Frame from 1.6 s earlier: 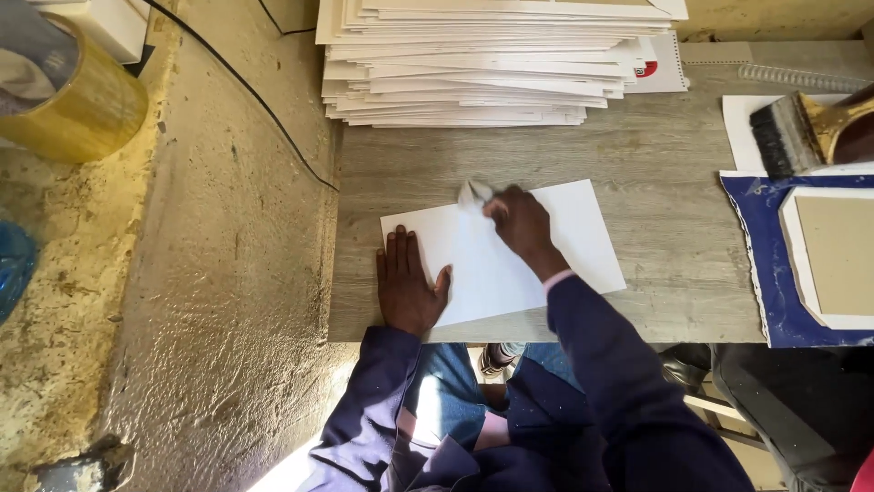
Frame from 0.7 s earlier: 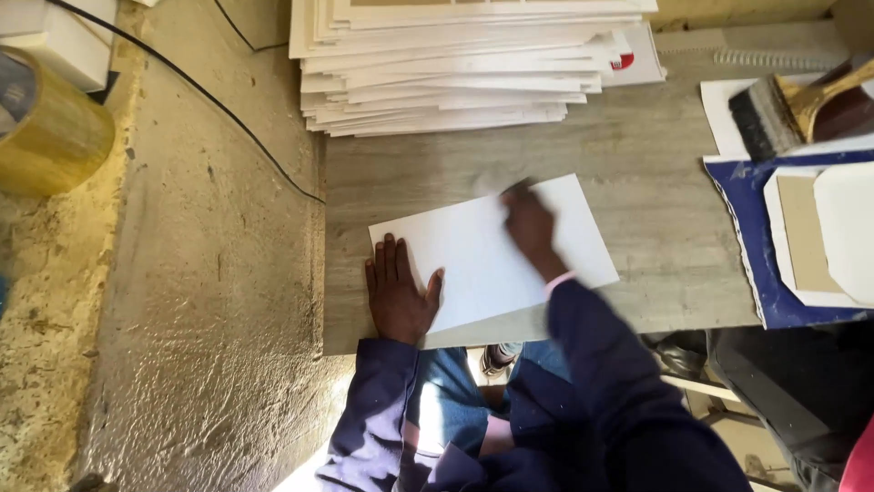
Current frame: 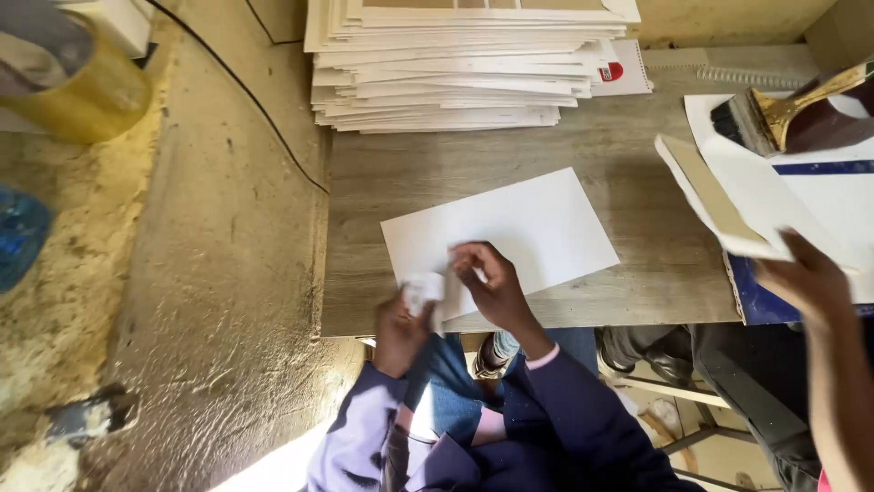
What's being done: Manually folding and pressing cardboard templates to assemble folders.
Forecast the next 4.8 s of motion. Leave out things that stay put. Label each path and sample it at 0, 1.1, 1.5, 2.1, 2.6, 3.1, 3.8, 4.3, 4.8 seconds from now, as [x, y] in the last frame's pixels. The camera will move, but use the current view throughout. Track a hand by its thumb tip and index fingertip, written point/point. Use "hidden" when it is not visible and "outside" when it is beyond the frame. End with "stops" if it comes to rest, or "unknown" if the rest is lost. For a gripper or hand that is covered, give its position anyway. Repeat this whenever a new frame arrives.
white folder cover: [500, 246] outside outside stops
crumpled white cloth: [423, 290] [388, 262] [386, 261] [365, 214] [441, 150] stops
white folder cover with brown cardboard panels: [737, 198] [737, 198] [737, 198] [638, 164] [637, 162] [642, 156] [545, 336] [521, 302] [539, 302]
left hand: [439, 301]/[430, 296] [393, 274]/[379, 259] [391, 269]/[373, 254] [379, 216]/[368, 211] [462, 195]/[451, 176] [465, 215]/[471, 201] [477, 354]/[475, 342] [471, 291]/[473, 285] [437, 280]/[435, 280]
right hand: [455, 265]/[453, 250] outside [413, 108]/[411, 65] [634, 163]/[677, 144] [710, 182]/[724, 199] [655, 181]/[664, 174] [603, 314]/[588, 302] [576, 265]/[539, 261] [635, 262]/[585, 264]

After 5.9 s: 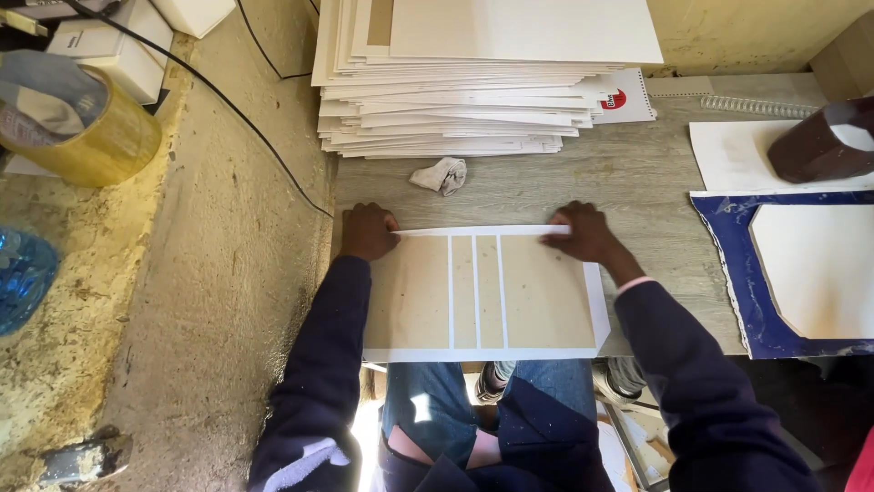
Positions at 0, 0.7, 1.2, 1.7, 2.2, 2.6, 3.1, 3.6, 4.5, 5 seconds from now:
crumpled white cloth: [441, 175] [441, 175] [441, 175] [441, 175] [441, 175] [417, 200] [519, 201] [407, 203] [397, 171] [397, 171]
white folder cover with brown cardboard panels: [478, 291] [479, 295] [476, 295] [474, 293] [476, 295] [477, 295] [476, 294] [474, 300] [479, 341] [506, 331]
left hand: [398, 237]/[395, 232] [476, 254]/[467, 241] [462, 253]/[465, 241] [415, 246]/[410, 238] [424, 250]/[418, 231] [417, 250]/[417, 242] [420, 249]/[416, 244] [415, 258]/[412, 241] [410, 355]/[403, 356] [460, 326]/[441, 303]
right hand: [540, 241]/[550, 228] [479, 257]/[486, 243] [489, 253]/[520, 230] [514, 260]/[550, 230] [479, 219]/[474, 201] [437, 235]/[438, 226] [536, 243]/[540, 235] [429, 232]/[428, 232] [484, 256]/[490, 257] [441, 269]/[428, 249]

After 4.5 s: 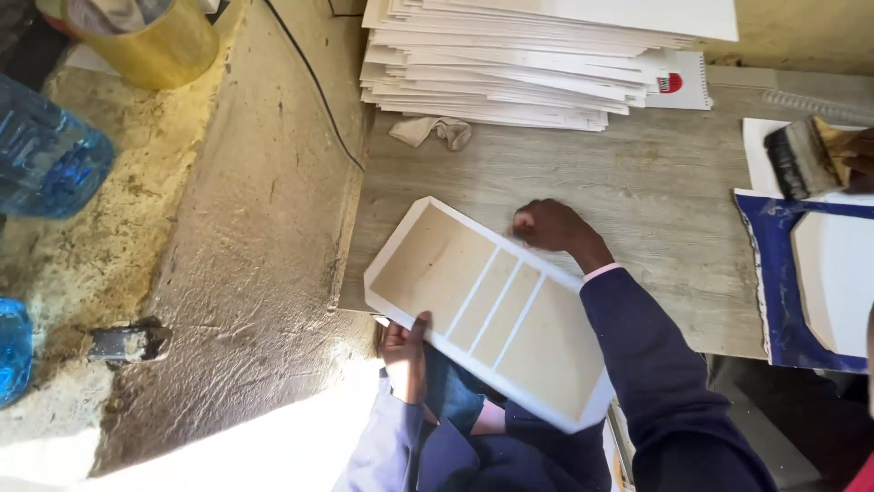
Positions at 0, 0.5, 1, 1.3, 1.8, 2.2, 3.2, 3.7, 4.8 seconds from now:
crumpled white cloth: [432, 131] [432, 131] [432, 131] [432, 131] [432, 131] [432, 131] [432, 131] [432, 131] [408, 180]
white folder cover with brown cardboard panels: [494, 312] [531, 297] [538, 241] [503, 244] [508, 264] [506, 266] [504, 259] stops
left hand: [424, 316]/[417, 317] [483, 289]/[466, 265] [443, 227]/[426, 224] [426, 192]/[419, 182] [481, 228]/[479, 209] [485, 231]/[490, 210] [445, 214]/[446, 204] [451, 215]/[456, 195] [450, 233]/[451, 230]
right hand: [511, 227]/[517, 228] [476, 224]/[464, 204] [632, 158]/[632, 150] [560, 202]/[571, 187] [488, 233]/[501, 196] [490, 229]/[508, 208] [538, 230]/[572, 210] [476, 159]/[461, 140] [437, 202]/[441, 196]

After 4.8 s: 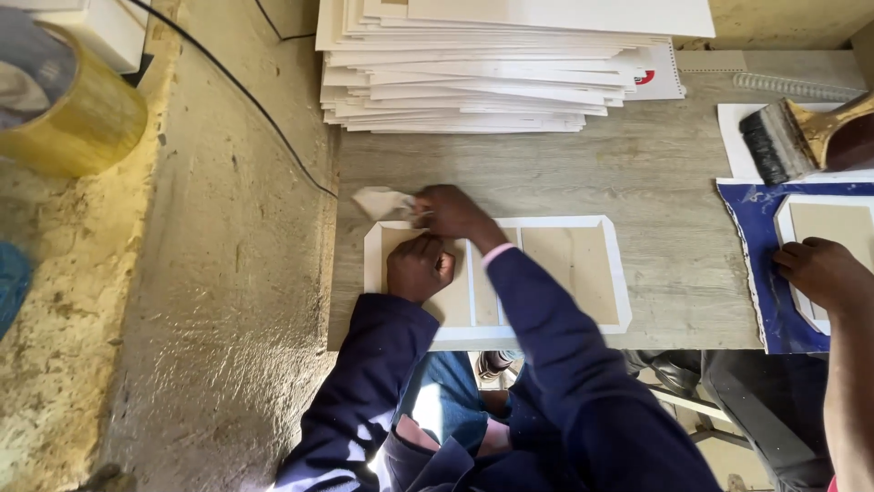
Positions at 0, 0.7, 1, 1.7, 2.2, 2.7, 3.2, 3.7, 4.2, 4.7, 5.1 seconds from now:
crumpled white cloth: [386, 204] [425, 152] stops
white folder cover with brown cardboard panels: [497, 277] [507, 358] [507, 342] [510, 327] [510, 328] [510, 331] [508, 330] [499, 320] [502, 326] stops
left hand: [437, 256]/[438, 253] [415, 341]/[394, 329] [416, 268]/[422, 244] [433, 214]/[434, 206] [444, 214]/[444, 207] [436, 228]/[444, 218] [439, 228]/[443, 224] [440, 208]/[441, 204] [453, 248]/[455, 236] [462, 246]/[463, 230] [468, 242]/[465, 219]
right hand: [419, 224]/[423, 216] [521, 268]/[523, 276] [533, 212]/[524, 220] [569, 201]/[568, 202] [579, 209]/[577, 212] [577, 212]/[574, 216] [574, 216]/[568, 218] [517, 216]/[516, 194] [466, 244]/[475, 214] [485, 244]/[495, 212] [488, 243]/[519, 218]

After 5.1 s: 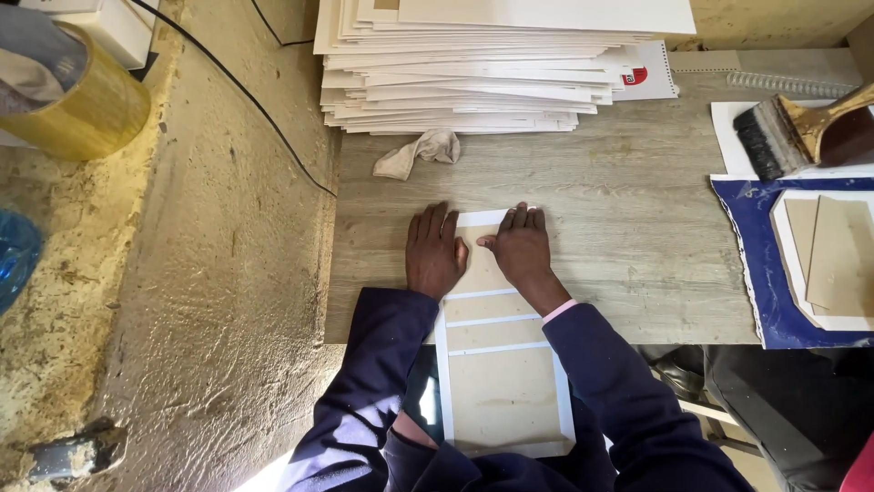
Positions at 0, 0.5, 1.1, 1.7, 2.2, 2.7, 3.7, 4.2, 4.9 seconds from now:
crumpled white cloth: [418, 152] [413, 152] [508, 161] [506, 152] stops
white folder cover with brown cardboard panels: [494, 320] [493, 320] [497, 321] [516, 340] [502, 337] [503, 332] [495, 330] [494, 333] [491, 324]
left hand: [459, 235]/[456, 213] [455, 235]/[457, 224] [447, 235]/[452, 230] [404, 235]/[415, 231] [395, 208]/[418, 199] [422, 220]/[427, 215] [425, 225]/[428, 217] [425, 238]/[428, 225] [414, 213]/[429, 221]
right hand: [480, 238]/[511, 214] [438, 179]/[421, 161] [524, 185]/[514, 179] [502, 380]/[500, 383] [569, 255]/[562, 249] [565, 213]/[563, 206] [566, 210]/[557, 221] [561, 215]/[554, 224] [545, 202]/[535, 208]

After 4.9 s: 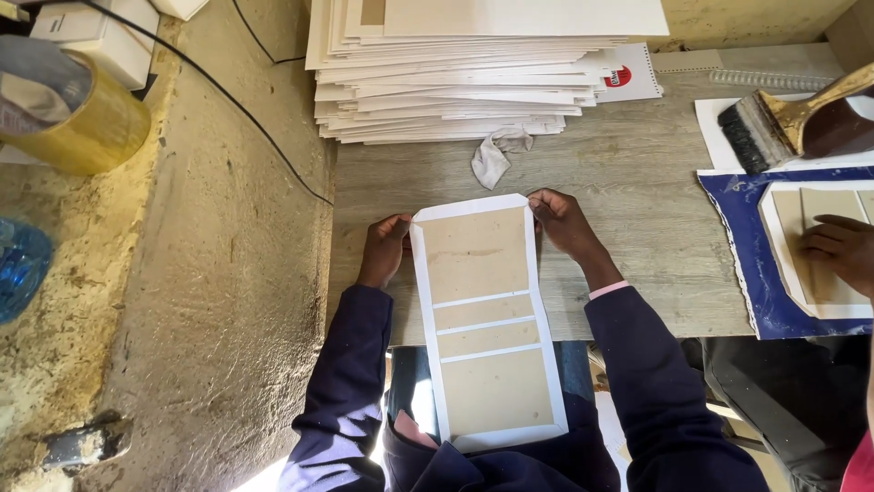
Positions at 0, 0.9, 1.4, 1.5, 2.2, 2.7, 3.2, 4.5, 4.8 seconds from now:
crumpled white cloth: [496, 156] [496, 156] [496, 156] [496, 156] [489, 161] [478, 183] [577, 185] [605, 232] [576, 302]
white folder cover with brown cardboard panels: [485, 323] [489, 329] [488, 332] [487, 330] [489, 331] [489, 325] [487, 330] [499, 162] [464, 249]
left hand: [406, 218]/[421, 225] [424, 244]/[431, 232] [448, 255]/[446, 226] [445, 252]/[446, 230] [455, 248]/[451, 231] [447, 245]/[449, 235] [430, 312]/[422, 312] [482, 243]/[512, 190] [463, 285]/[451, 253]
right hand: [533, 202]/[523, 208] [444, 249]/[452, 218] [456, 247]/[455, 235] [455, 249]/[455, 237] [485, 185]/[479, 180] [474, 228]/[476, 224] [572, 219]/[576, 218] [581, 265]/[582, 264] [591, 316]/[584, 323]

